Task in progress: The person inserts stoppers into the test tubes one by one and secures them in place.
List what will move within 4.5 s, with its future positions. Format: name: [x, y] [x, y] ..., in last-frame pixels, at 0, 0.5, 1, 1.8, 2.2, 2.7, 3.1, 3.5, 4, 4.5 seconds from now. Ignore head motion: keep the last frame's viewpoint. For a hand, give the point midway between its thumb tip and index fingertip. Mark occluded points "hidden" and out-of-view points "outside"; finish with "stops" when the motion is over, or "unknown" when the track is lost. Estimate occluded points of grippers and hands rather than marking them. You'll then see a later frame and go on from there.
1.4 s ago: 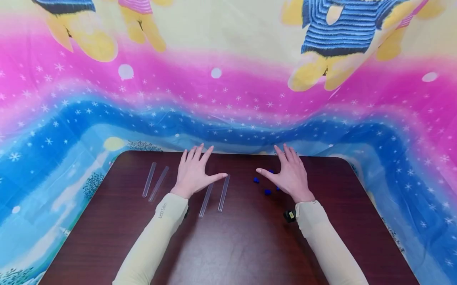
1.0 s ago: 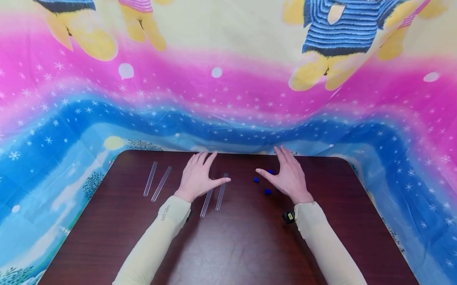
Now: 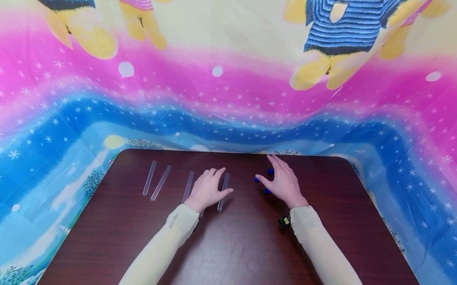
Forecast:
clear test tube: [224, 192] [224, 192] [224, 192] [224, 192] [224, 192] [224, 192] [224, 191] [226, 187] [227, 183] [229, 178]
blue stopper: [256, 180] [256, 180] [256, 180] [256, 180] [256, 180] [258, 180] [258, 179] [259, 177] [260, 176] [262, 172]
left hand: [230, 179] [230, 183] [229, 187] [227, 190] [226, 189] [226, 189] [225, 189] [226, 190] [228, 188] [229, 181]
right hand: [265, 166] [263, 169] [261, 172] [256, 181] [256, 182] [257, 182] [258, 181] [259, 179] [260, 176] [262, 173]

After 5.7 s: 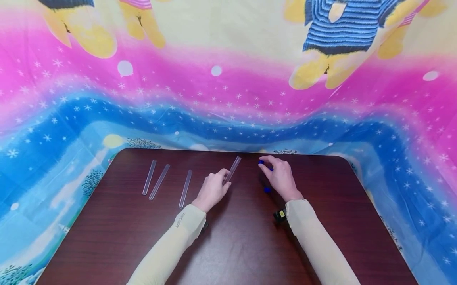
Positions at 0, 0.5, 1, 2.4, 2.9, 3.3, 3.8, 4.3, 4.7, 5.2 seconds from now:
clear test tube: [229, 175] [231, 175] [233, 174] [239, 175] [239, 175] [240, 174] [240, 173] stops
blue stopper: [261, 162] [259, 159] [258, 156] [250, 155] [249, 156] [249, 156] [249, 154] stops
left hand: [232, 179] [235, 178] [237, 179] [242, 182] [243, 181] [243, 180] [244, 179] [245, 177] [245, 174] [246, 173]
right hand: [261, 162] [260, 159] [258, 156] [252, 155] [251, 156] [249, 157] [248, 157] [250, 155] stops

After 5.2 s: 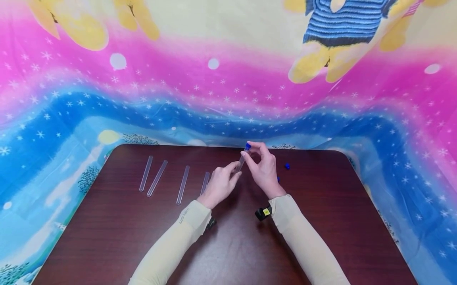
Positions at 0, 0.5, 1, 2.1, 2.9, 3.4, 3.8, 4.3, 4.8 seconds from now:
clear test tube: [239, 166] [239, 165] [240, 165] [235, 164] [232, 167] [232, 171] [231, 174] [229, 178] [228, 181]
blue stopper: [248, 146] [247, 145] [248, 145] [241, 143] [236, 145] [237, 148] [235, 151] [234, 156] [232, 159]
left hand: [244, 169] [244, 169] [244, 169] [239, 167] [236, 169] [236, 172] [234, 175] [233, 178] [231, 181]
right hand: [247, 148] [247, 148] [247, 147] [252, 146] [260, 149] [268, 150] [271, 151] stops

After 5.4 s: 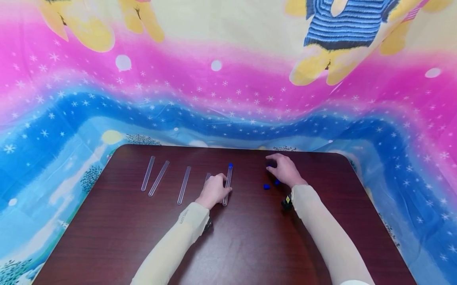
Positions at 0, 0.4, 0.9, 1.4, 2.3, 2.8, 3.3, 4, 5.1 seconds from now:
clear test tube: [207, 178] [207, 178] [207, 178] [207, 178] [207, 178] [207, 178] [207, 178] [207, 178] [204, 188]
left hand: [231, 185] [231, 185] [231, 186] [230, 187] [230, 184] [226, 176] [220, 175] [210, 187] [204, 194]

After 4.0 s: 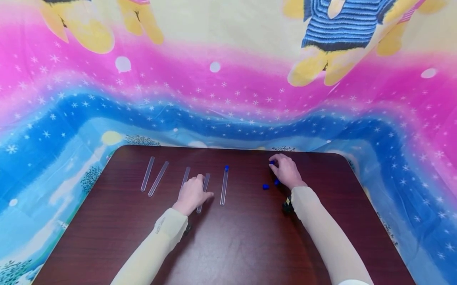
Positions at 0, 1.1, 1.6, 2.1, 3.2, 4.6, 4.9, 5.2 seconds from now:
clear test tube: [204, 192] [203, 189] [205, 180] [209, 173] [216, 168] [224, 169] stops
blue stopper: [271, 162] [268, 163] [269, 163] [268, 161] [266, 157] [260, 151] [257, 150] [256, 150]
left hand: [209, 187] [204, 194] [205, 184] [208, 178] [218, 173] [225, 173] stops
right hand: [272, 163] [269, 164] [269, 164] [269, 162] [266, 157] [260, 151] [258, 149] [257, 149]

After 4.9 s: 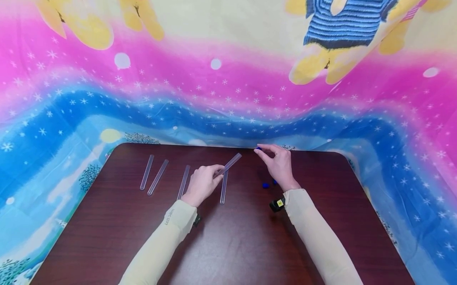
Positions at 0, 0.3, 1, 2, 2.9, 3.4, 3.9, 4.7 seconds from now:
clear test tube: [226, 168] [228, 167] [229, 168] [231, 168] [232, 168] [233, 167] [233, 165] [233, 161]
blue stopper: [258, 149] [256, 148] [251, 149] [247, 151] [246, 151] [247, 148] [247, 146] [246, 142]
left hand: [226, 172] [228, 172] [230, 172] [231, 173] [233, 172] [235, 171] [236, 169] [236, 165]
right hand: [259, 148] [257, 148] [252, 149] [248, 151] [246, 151] [246, 150] [245, 148] [246, 143]

